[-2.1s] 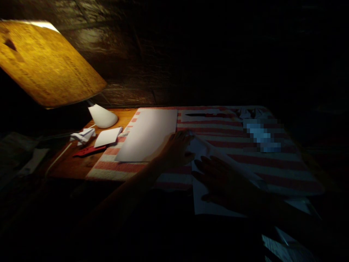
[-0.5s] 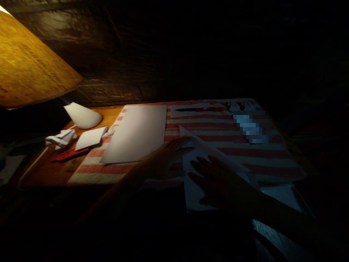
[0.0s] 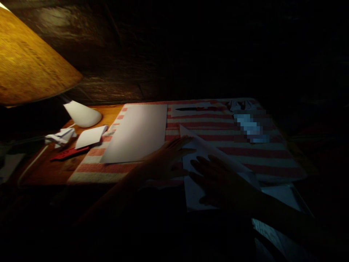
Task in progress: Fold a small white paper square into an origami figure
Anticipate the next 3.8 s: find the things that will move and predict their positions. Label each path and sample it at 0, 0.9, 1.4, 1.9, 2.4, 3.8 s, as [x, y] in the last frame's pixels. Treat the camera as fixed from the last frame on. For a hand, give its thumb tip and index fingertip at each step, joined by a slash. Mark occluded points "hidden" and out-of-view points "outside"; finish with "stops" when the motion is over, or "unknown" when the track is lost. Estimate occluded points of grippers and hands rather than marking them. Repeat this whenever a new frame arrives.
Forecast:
creased white paper sheet: [209, 175] [210, 177] [212, 178] [213, 177] [213, 177] [199, 152]
left hand: [186, 174]/[197, 152] [191, 176]/[198, 153] [190, 175]/[199, 160] [179, 184]/[197, 178] [186, 177]/[197, 175] [187, 144]/[185, 142]
right hand: [205, 198]/[191, 175] [237, 201]/[230, 173] [262, 191]/[246, 176] [262, 184]/[246, 174] [256, 181]/[242, 171] [232, 138]/[239, 144]

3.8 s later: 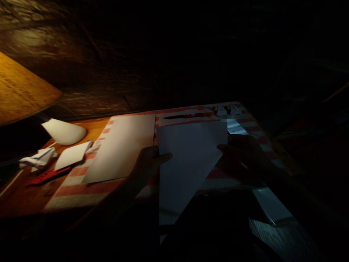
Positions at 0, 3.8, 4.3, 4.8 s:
creased white paper sheet: [187, 162] [204, 175] [196, 163] [188, 182]
right hand: [218, 145]/[226, 150] [268, 137]/[273, 146] [240, 141]/[244, 149] [231, 142]/[235, 145]

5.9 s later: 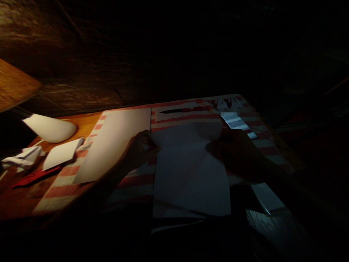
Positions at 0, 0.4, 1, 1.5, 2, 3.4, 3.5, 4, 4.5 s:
creased white paper sheet: [191, 173] [191, 175] [193, 175] [191, 172] [192, 176] [193, 183] stops
left hand: [159, 148]/[156, 140] [184, 144]/[189, 115] [193, 138]/[201, 126] [199, 180]/[210, 155] [197, 177]/[206, 153] [204, 178]/[199, 141] [206, 180]/[199, 143] [200, 178]/[198, 152] [199, 178]/[198, 153]
right hand: [216, 144]/[221, 147] [214, 143]/[217, 147] [203, 136]/[201, 131] [203, 130]/[198, 133] [210, 137]/[196, 137] [208, 162]/[199, 154] [210, 165]/[201, 157] [216, 171]/[212, 152] [219, 170]/[213, 160]

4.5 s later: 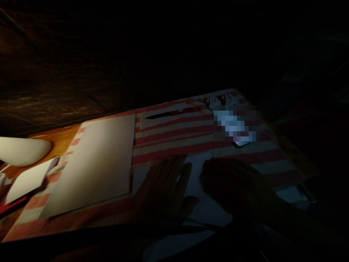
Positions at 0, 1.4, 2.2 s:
left hand: [193, 196]/[190, 166] [196, 194]/[191, 156] [194, 192]/[194, 159]
right hand: [215, 187]/[207, 175] [216, 174]/[207, 158] [218, 170]/[207, 161]

